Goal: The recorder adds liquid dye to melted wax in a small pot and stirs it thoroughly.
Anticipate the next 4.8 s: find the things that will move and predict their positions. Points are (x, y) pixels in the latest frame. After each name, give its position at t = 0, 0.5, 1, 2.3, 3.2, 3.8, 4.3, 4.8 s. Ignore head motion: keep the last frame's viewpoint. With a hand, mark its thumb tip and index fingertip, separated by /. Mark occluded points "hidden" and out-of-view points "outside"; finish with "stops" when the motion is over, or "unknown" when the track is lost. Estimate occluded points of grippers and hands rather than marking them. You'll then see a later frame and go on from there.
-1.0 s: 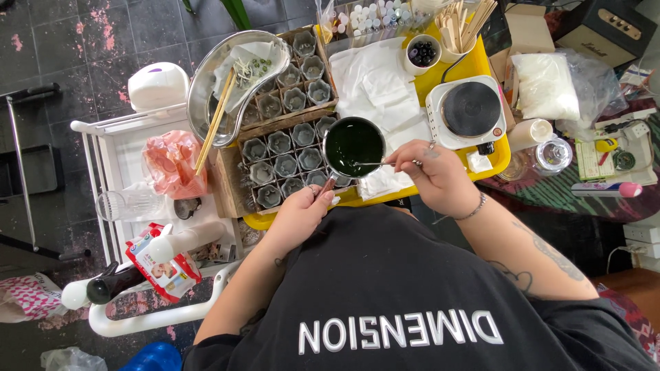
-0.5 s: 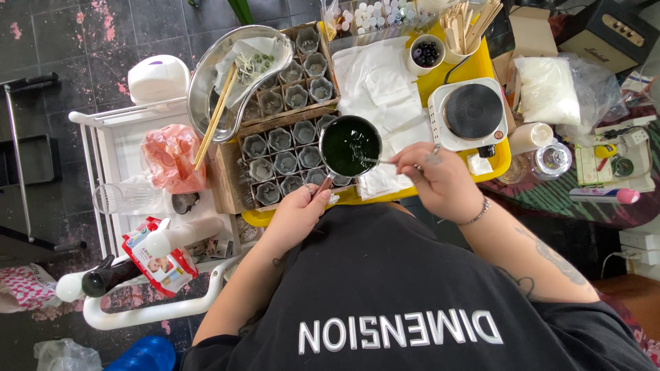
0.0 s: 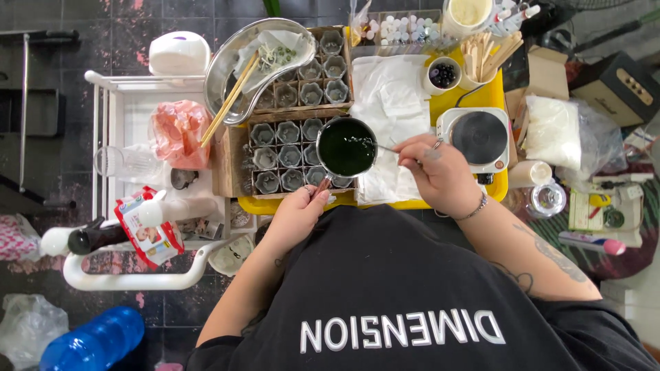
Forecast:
small steel pot with handle: (346, 147) (341, 146) (334, 145) (315, 148) (285, 143) (293, 136) (295, 132) (297, 131)
long thin metal spoon: (390, 149) (379, 137) (370, 135) (359, 140) (346, 117) (340, 121) stops
left hand: (327, 194)/(326, 203) (330, 194)/(333, 200) (330, 194)/(331, 207) (316, 199)/(321, 205) (292, 190)/(298, 197) (299, 183)/(304, 187) stops
right hand: (404, 160)/(405, 159) (389, 142)/(389, 141) (387, 135)/(386, 136) (381, 132)/(377, 135) (340, 121)/(340, 122) (336, 128)/(334, 126) stops

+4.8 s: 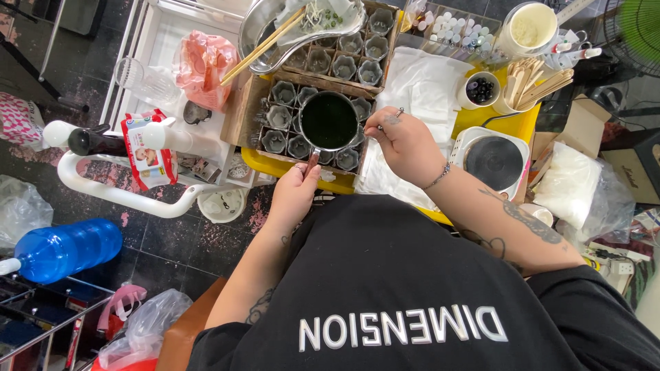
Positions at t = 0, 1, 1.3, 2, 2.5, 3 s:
long thin metal spoon: (376, 127) (376, 127) (376, 127) (378, 128) (378, 128) (391, 126)
left hand: (318, 168)/(321, 173) (318, 167)/(319, 169) (318, 166)/(317, 169) (318, 166)/(318, 170) (318, 166)/(319, 170) (305, 164)/(308, 173)
right hand: (370, 131)/(370, 129) (371, 131)/(370, 128) (371, 132)/(370, 129) (372, 131)/(372, 129) (372, 132)/(371, 131) (391, 124)/(390, 126)

